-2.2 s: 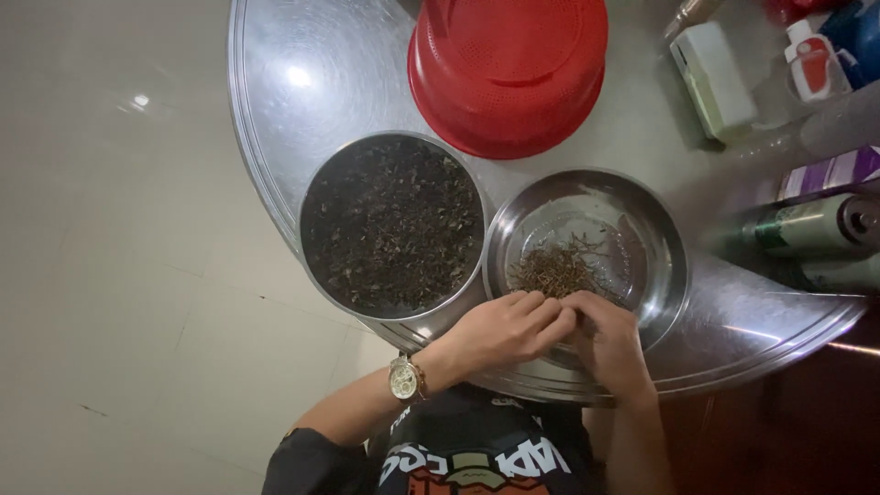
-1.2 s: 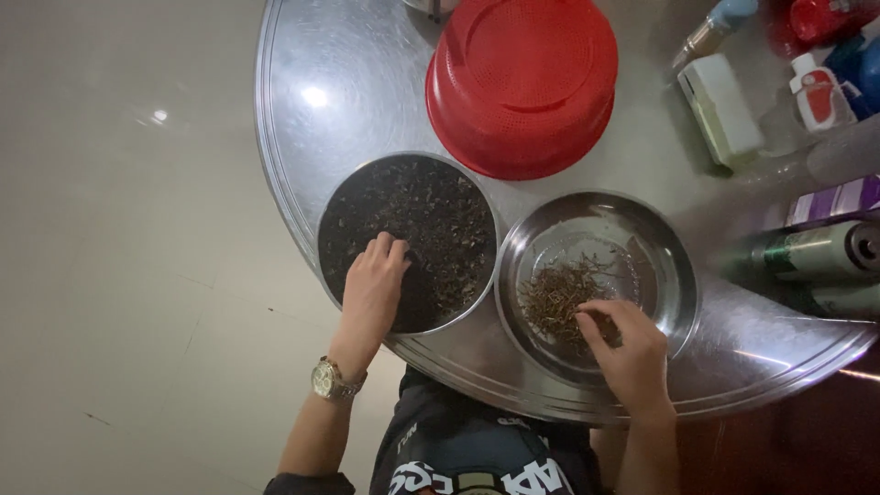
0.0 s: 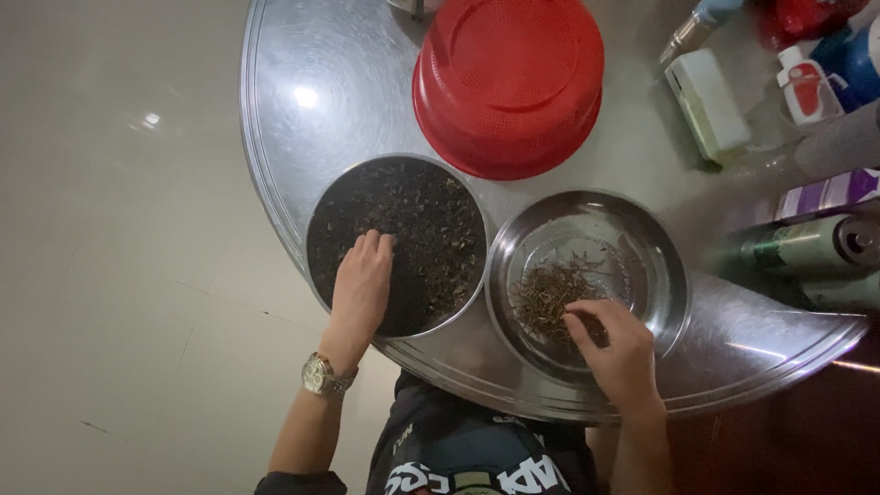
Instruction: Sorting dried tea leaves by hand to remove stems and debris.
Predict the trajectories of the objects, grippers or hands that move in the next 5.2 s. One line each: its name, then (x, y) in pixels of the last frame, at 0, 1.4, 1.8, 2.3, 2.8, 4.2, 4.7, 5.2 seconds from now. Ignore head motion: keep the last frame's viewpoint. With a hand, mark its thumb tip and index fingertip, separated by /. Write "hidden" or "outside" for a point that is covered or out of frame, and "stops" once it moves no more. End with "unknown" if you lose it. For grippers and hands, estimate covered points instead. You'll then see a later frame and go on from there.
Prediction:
small dried tea stem: hidden hidden hidden hidden hidden (396, 264) (417, 260) (530, 285)
left hand: (369, 269)/(390, 247) (374, 235)/(370, 238) (375, 247)/(366, 255) (387, 291)/(379, 273) (385, 290)/(378, 279) (387, 283)/(380, 279) (389, 284)/(376, 286) (383, 277)/(373, 282)
right hand: (567, 321)/(569, 310) (561, 319)/(564, 314) (553, 315)/(554, 303) (418, 252)/(420, 250) (421, 252)/(419, 249) (403, 261)/(414, 248) (417, 262)/(427, 258) (534, 286)/(536, 285)

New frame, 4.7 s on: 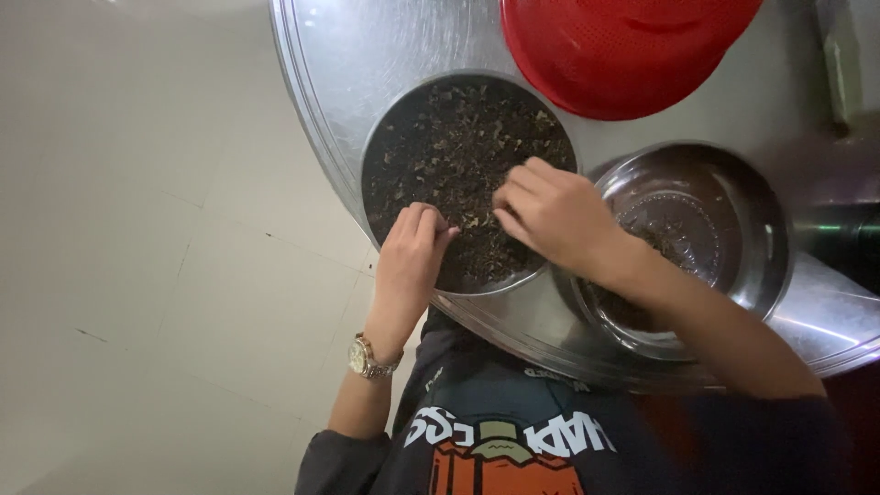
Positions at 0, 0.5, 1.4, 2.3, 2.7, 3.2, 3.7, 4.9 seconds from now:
small dried tea stem: (495, 208) (626, 249) hidden hidden hidden hidden hidden hidden
small dried tea stem: hidden hidden hidden hidden (476, 165) (638, 275) (657, 283) hidden
left hand: (455, 231)/(441, 232) (454, 223)/(441, 228) (485, 196)/(489, 186) (473, 195)/(494, 180) (472, 198)/(477, 189) (622, 276)/(627, 276) (471, 214)/(457, 212) (476, 201)/(475, 215)
right hand: (496, 209)/(507, 206) (632, 250)/(634, 250) (641, 293)/(654, 298) (653, 285)/(661, 290) (648, 285)/(657, 289) (636, 278)/(635, 280) (659, 285)/(659, 288) (653, 292)/(656, 290)

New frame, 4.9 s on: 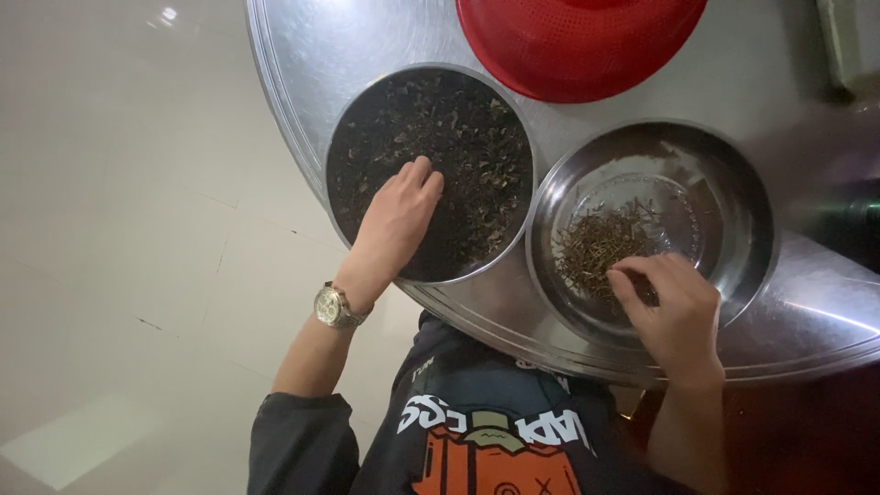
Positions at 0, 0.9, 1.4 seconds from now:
left hand: (431, 188)/(429, 202) (441, 212)/(440, 209) (439, 195)/(433, 203)

